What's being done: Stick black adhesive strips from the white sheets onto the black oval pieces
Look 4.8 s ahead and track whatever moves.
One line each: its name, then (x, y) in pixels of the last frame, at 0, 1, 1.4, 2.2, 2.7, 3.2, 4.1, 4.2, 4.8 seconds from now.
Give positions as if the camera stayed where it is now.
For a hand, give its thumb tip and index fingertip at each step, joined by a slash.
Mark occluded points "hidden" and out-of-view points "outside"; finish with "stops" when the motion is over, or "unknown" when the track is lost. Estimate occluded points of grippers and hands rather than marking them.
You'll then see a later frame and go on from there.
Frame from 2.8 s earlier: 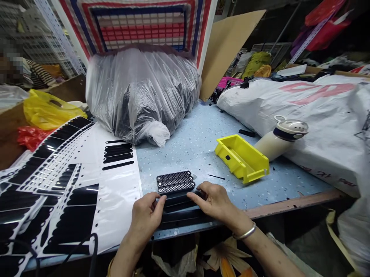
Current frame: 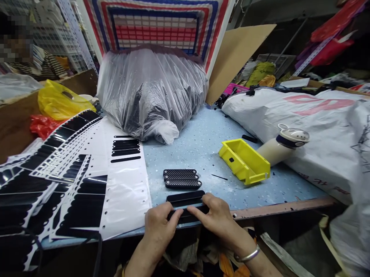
black oval piece: (186, 215) (187, 208) stops
white sheet with black strips: (126, 178) (126, 178) (126, 178) (130, 216) (136, 219) (141, 229) (139, 224) (143, 220) (128, 178)
black adhesive strip: (125, 159) (125, 159) (125, 159) (125, 159) (125, 159) (125, 159) (146, 216) (146, 209) (223, 178)
left hand: (178, 208)/(174, 217) (164, 199)/(166, 193) (175, 207)/(178, 197) unknown
right hand: (189, 203)/(204, 212) (205, 192)/(205, 197) (198, 197)/(194, 202) (144, 252)/(137, 241) (155, 248)/(145, 249) (165, 242)/(158, 240) (125, 222)/(131, 230) (133, 209)/(138, 223) (227, 186)/(220, 180)

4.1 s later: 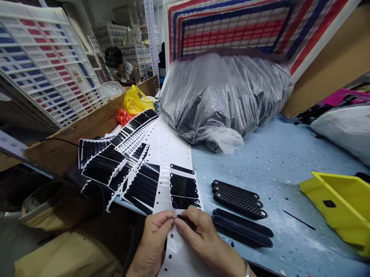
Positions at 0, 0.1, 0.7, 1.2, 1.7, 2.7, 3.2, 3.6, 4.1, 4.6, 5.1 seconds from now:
white sheet with black strips: (182, 225) (187, 223) (177, 176) (181, 172) stops
black adhesive strip: (186, 219) (188, 213) (327, 229) (249, 220) (244, 214) (261, 226) (247, 210) (237, 209) stops
left hand: (179, 220)/(182, 224) (176, 213)/(179, 214) (170, 171)/(165, 164) (254, 207)/(236, 203) (253, 201)/(239, 200) (228, 216)/(233, 218) (220, 204)/(221, 202) stops
right hand: (176, 216)/(179, 227) (186, 208)/(187, 224) (345, 245)/(325, 229) (324, 266)/(305, 239) (273, 227)/(265, 220) (279, 234)/(271, 230) (271, 217)/(261, 217) (264, 215)/(255, 217) (261, 214)/(251, 213) (258, 213)/(252, 217) (257, 212)/(254, 219)

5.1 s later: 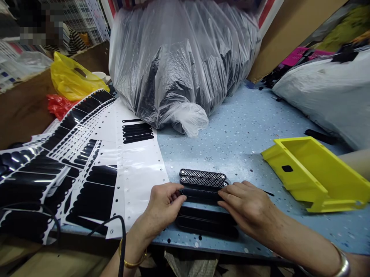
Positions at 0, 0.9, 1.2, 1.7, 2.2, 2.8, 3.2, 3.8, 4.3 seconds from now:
black oval piece: (202, 197) (202, 198) (202, 198) (203, 200) (203, 200) (203, 200) (208, 203) (202, 200) (198, 200)
black adhesive strip: (202, 195) (203, 196) (203, 196) (205, 198) (204, 198) (204, 198) (209, 201) (203, 198) (198, 197)
left hand: (184, 195)/(187, 189) (182, 188)/(187, 195) (182, 189)/(186, 194) (183, 188)/(185, 195) (183, 189)/(184, 196) (183, 189)/(184, 197) (183, 188)/(185, 195) (191, 195)/(189, 193) (191, 197)/(189, 192)
right hand: (222, 197)/(219, 204) (221, 199)/(217, 200) (222, 199)/(217, 201) (222, 202)/(216, 202) (221, 204)/(213, 199) (224, 203)/(214, 200) (246, 194)/(237, 198) (211, 189)/(225, 204) (202, 192)/(211, 200)

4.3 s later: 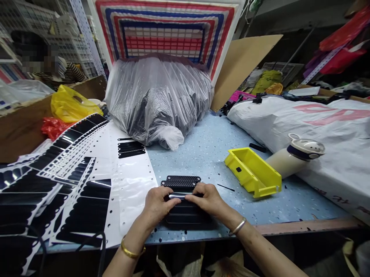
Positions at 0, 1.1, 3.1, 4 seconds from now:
white sheet with black strips: (135, 179) (135, 179) (136, 233) (129, 241)
black adhesive strip: (132, 155) (132, 155) (132, 155) (136, 225)
left hand: (177, 199)/(175, 196) (171, 200)/(175, 200) outside (131, 245)/(139, 249)
right hand: (185, 194)/(192, 200) (176, 190)/(182, 198) (136, 228)/(132, 231) (138, 245)/(125, 236)

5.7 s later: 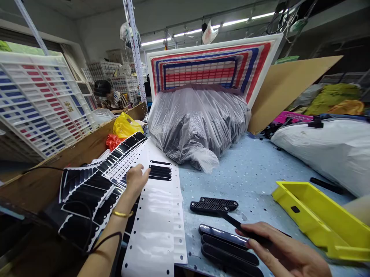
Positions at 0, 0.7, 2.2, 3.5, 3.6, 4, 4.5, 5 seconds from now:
black oval piece: (230, 249) (230, 249) (236, 256) (228, 251) stops
black oval piece: (231, 262) (231, 262) (243, 271) (225, 262) stops
black oval piece: (225, 236) (225, 236) (233, 242) (217, 236) stops
black oval piece: (209, 209) (209, 209) (209, 209) (227, 221) (226, 220) (225, 220) stops
black adhesive strip: (225, 235) (225, 235) (233, 241) (217, 235) stops
black adhesive strip: (240, 225) (230, 258) (240, 225) (228, 220) (227, 220) (225, 220) stops
left hand: (152, 170)/(148, 173) (208, 231)/(199, 237) outside/(233, 243) (202, 219)/(208, 216) stops
right hand: (245, 238)/(241, 229) outside/(241, 263) (249, 239)/(246, 238) (241, 225)/(237, 223) (239, 224)/(236, 222) (238, 224)/(235, 224) (237, 225)/(236, 229) (235, 226)/(235, 230)

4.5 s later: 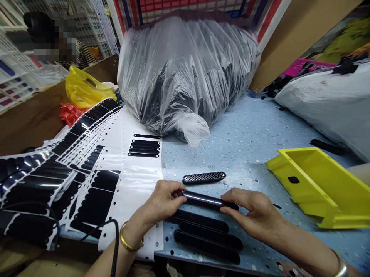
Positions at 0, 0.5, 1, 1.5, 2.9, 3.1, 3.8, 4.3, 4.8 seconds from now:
black oval piece: (209, 202) (208, 202) (209, 203) (209, 204) (208, 205) (211, 206) (207, 207) (193, 202) (210, 205)
black adhesive strip: (209, 200) (208, 200) (208, 201) (208, 201) (205, 202) (209, 203) (207, 202) (194, 198) (211, 203)
left hand: (184, 198)/(190, 196) (185, 199)/(190, 195) (186, 197)/(188, 194) (190, 191)/(186, 196) (191, 192)/(185, 197) (191, 192)/(186, 197) (191, 193)/(183, 198) (188, 191)/(188, 200) (171, 182)/(175, 172)
right hand: (224, 205)/(222, 208) (222, 205)/(222, 209) (224, 205)/(222, 208) (222, 206)/(222, 210) (229, 216)/(216, 205) (245, 215)/(237, 200) (236, 196)/(240, 217) (195, 189)/(201, 202) (247, 203)/(241, 200)

